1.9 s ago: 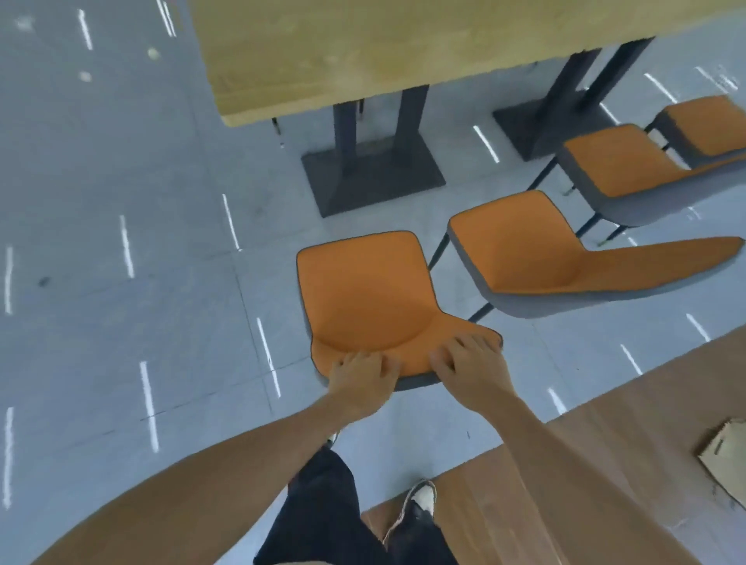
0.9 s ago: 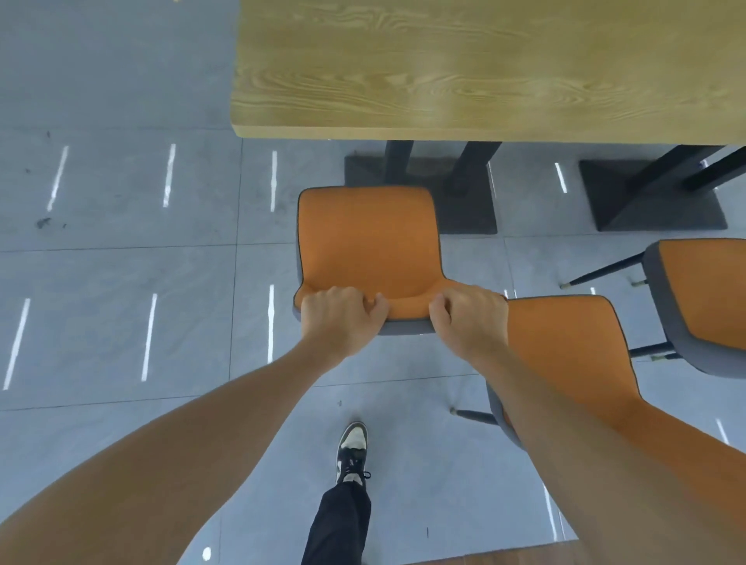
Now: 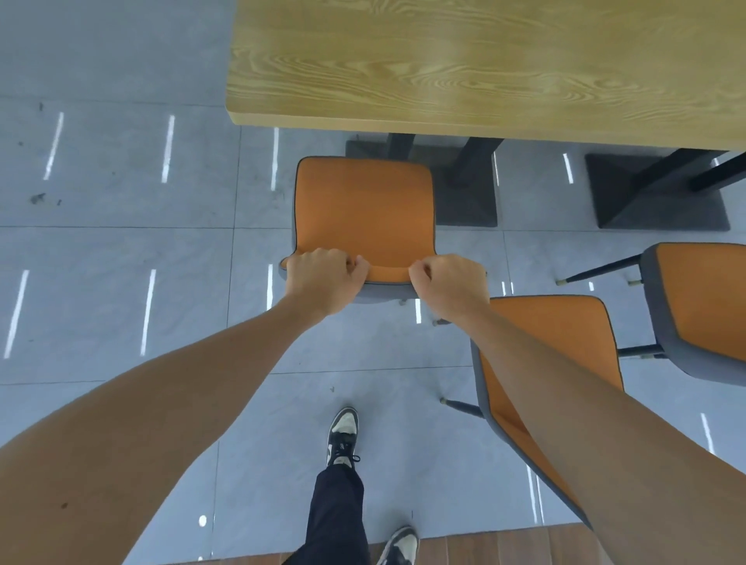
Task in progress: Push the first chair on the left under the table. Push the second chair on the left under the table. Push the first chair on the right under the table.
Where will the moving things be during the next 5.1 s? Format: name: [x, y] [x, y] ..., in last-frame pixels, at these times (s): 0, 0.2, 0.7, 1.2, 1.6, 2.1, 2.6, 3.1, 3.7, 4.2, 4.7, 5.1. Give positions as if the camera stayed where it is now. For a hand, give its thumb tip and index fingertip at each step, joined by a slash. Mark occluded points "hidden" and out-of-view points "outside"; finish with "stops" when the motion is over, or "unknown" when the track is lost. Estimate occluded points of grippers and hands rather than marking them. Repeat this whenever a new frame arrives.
orange chair with grey back: [559, 355] [559, 355] [559, 355] [536, 369] [524, 353] [495, 261] [494, 242] [486, 235] [459, 233] stops
orange chair with grey back: [703, 309] [703, 309] [703, 309] [703, 309] [703, 309] [703, 309] [703, 309] [703, 309] [703, 309] [717, 322] [727, 271] [741, 227]
left hand: [354, 258]/[334, 289] [389, 266]/[373, 293] [685, 438]/[641, 404] outside [696, 506]/[664, 532] [627, 299]/[587, 329] [628, 255]/[589, 289] [613, 261]/[590, 289] outside outside outside outside
right hand: [424, 265]/[436, 291] [451, 279]/[445, 280] [717, 424]/[698, 389] outside outside [678, 308]/[686, 329] [675, 262]/[687, 282] [677, 269]/[686, 291] outside outside outside outside

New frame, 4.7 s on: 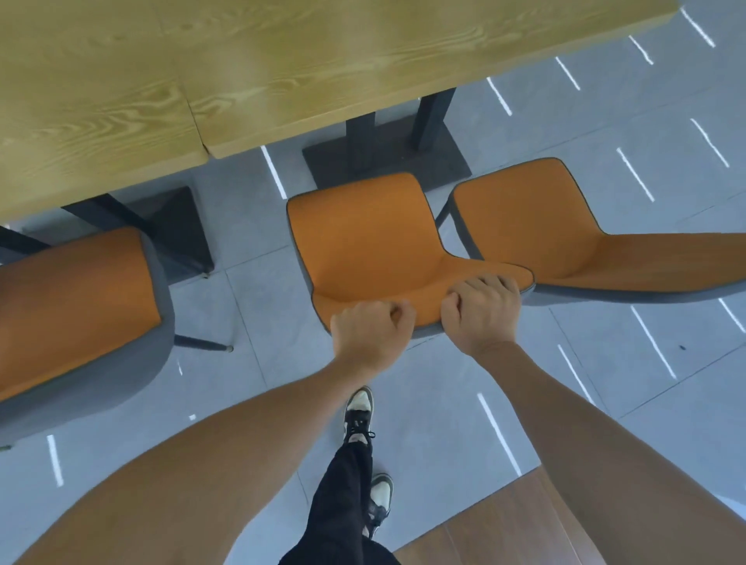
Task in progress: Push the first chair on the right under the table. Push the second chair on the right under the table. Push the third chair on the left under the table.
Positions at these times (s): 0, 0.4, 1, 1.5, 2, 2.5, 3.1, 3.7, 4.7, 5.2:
orange chair with grey back: [379, 256] [378, 204] [371, 202] [354, 213] [354, 213] [354, 213] [354, 213] [354, 213] [354, 213] hidden
orange chair with grey back: [559, 239] [559, 239] [559, 239] [559, 239] [582, 230] [594, 213] [576, 152] [593, 132] outside hidden
left hand: [398, 300]/[380, 331] [398, 206]/[381, 241] [398, 203]/[387, 239] [629, 234]/[583, 247] [735, 273]/[710, 292] [717, 223]/[696, 252] [655, 152]/[633, 181] [667, 127]/[649, 152] outside outside
right hand: [466, 290]/[467, 311] [457, 200]/[457, 225] [472, 200]/[465, 192] [716, 266]/[683, 269] outside outside [691, 143]/[704, 157] [705, 118]/[718, 132] outside outside

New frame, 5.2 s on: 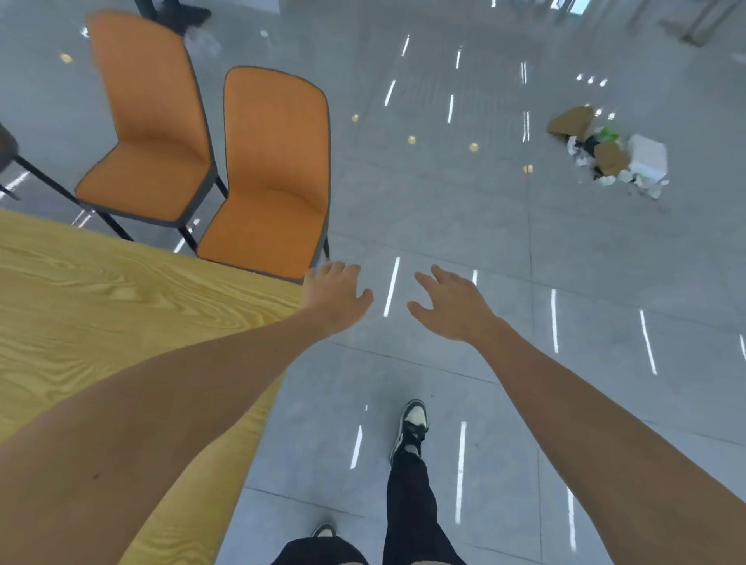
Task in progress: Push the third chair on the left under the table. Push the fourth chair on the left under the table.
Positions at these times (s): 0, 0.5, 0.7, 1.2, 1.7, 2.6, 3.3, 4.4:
orange chair with grey back: [270, 186] [270, 186] [270, 186] [270, 186] [270, 186] [274, 183] [231, 239] [236, 254]
orange chair with grey back: [152, 140] [152, 140] [152, 140] [152, 140] [152, 140] [152, 140] [152, 140] [157, 157]
left hand: [367, 289]/[354, 271] [372, 153]/[352, 156] [349, 118]/[333, 127] [277, 44]/[255, 54] [241, 55]/[218, 69] [287, 87]/[303, 101] [236, 133]/[257, 144] [152, 24]/[170, 46]
right hand: [413, 301]/[422, 272] [402, 147]/[397, 134] [374, 111]/[366, 101] [297, 35]/[279, 28] [242, 38]/[210, 30] [258, 83]/[261, 79] [206, 122]/[211, 112] [133, 28]/[137, 35]

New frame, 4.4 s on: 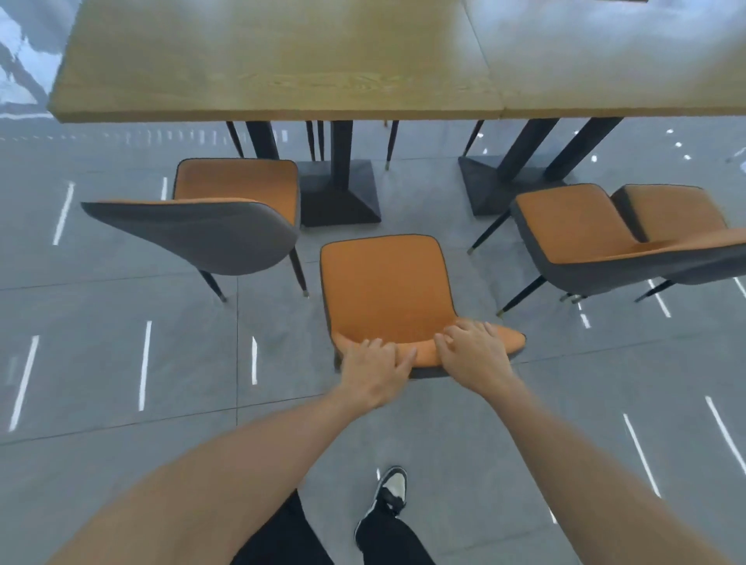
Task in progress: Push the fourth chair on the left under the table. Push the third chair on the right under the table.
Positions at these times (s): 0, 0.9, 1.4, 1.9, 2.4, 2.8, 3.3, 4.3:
orange chair with grey back: [396, 305] [386, 264] [366, 219] [365, 218] [345, 214] stops
orange chair with grey back: [589, 242] [589, 242] [589, 242] [589, 242] [589, 242] [589, 242] [594, 237] [592, 191]
left hand: [411, 349]/[392, 362] [384, 253]/[370, 280] [351, 177]/[340, 202] [363, 178]/[356, 197] [570, 151]/[552, 176] [731, 212]/[693, 200] [743, 223]/[712, 248] [690, 164]/[678, 181]
right hand: [441, 336]/[449, 350] [438, 257]/[445, 272] [404, 180]/[408, 197] [409, 175]/[413, 192] [566, 194]/[566, 184] [744, 222]/[745, 208] outside [721, 165]/[708, 174]

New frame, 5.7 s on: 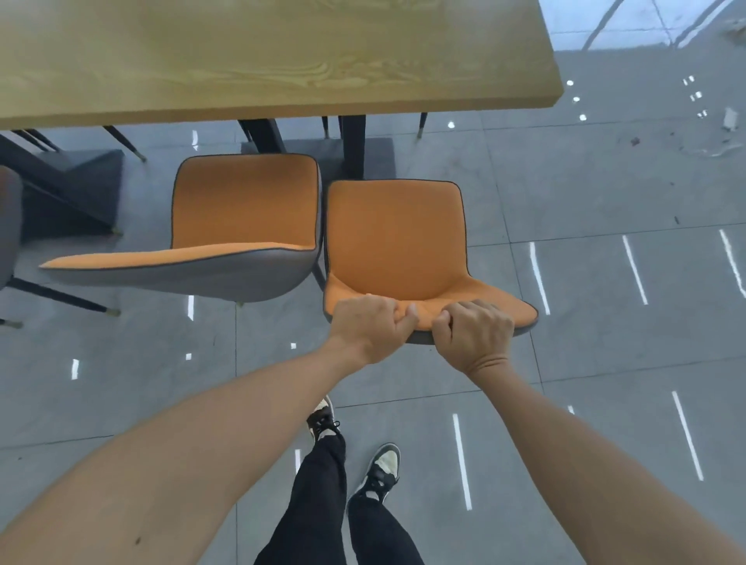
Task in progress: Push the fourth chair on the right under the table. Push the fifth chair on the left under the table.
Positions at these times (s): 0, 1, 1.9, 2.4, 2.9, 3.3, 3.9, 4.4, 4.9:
orange chair with grey back: [233, 231] [233, 231] [237, 226] [243, 232] [244, 228] [253, 228] stops
orange chair with grey back: [402, 259] [411, 230] [410, 232] [408, 232] [408, 227] [406, 201] [406, 201] hidden hidden
left hand: [408, 303]/[382, 327] [310, 240]/[278, 223] [227, 273]/[241, 260] [239, 270]/[251, 261] [249, 273]/[252, 254] [167, 286]/[175, 256] outside outside outside
right hand: [452, 311]/[459, 333] [437, 252]/[451, 254] [378, 282]/[382, 279] [375, 284]/[377, 276] [349, 273]/[365, 273] [255, 222]/[271, 238] outside outside outside

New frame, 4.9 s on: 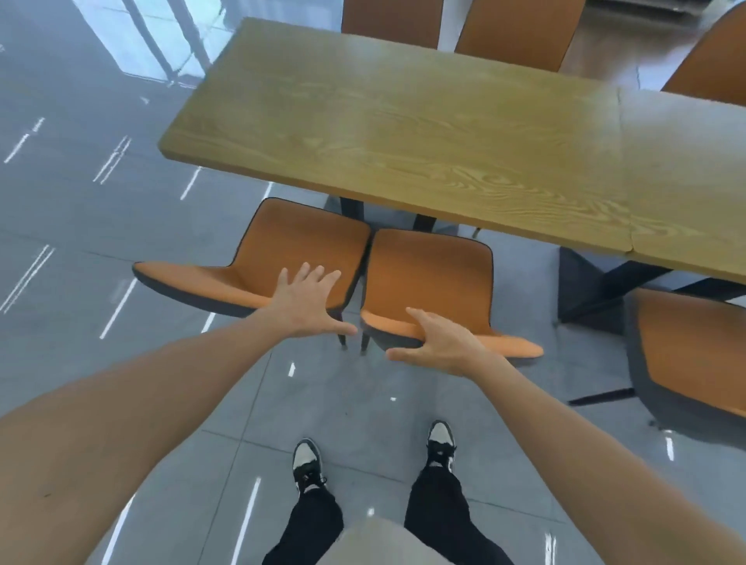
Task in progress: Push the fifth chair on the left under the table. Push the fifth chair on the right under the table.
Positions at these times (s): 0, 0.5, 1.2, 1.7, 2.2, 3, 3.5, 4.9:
orange chair with grey back: [280, 262] [283, 269] [283, 271] [282, 271] [278, 268] [263, 262] [209, 257] hidden
orange chair with grey back: [431, 294] [435, 298] [422, 302] [415, 302] [409, 299] [388, 290] [328, 291] hidden
left hand: [358, 328]/[336, 269] [266, 315]/[276, 309] [278, 319]/[292, 314] [282, 316]/[294, 312] [286, 321]/[297, 312] [295, 303]/[289, 293] [169, 201]/[163, 179] outside
right hand: [389, 352]/[409, 309] [397, 342]/[398, 325] [375, 339]/[378, 333] [377, 338]/[379, 332] [367, 339]/[375, 327] [340, 319]/[363, 320] [233, 213]/[257, 195] outside

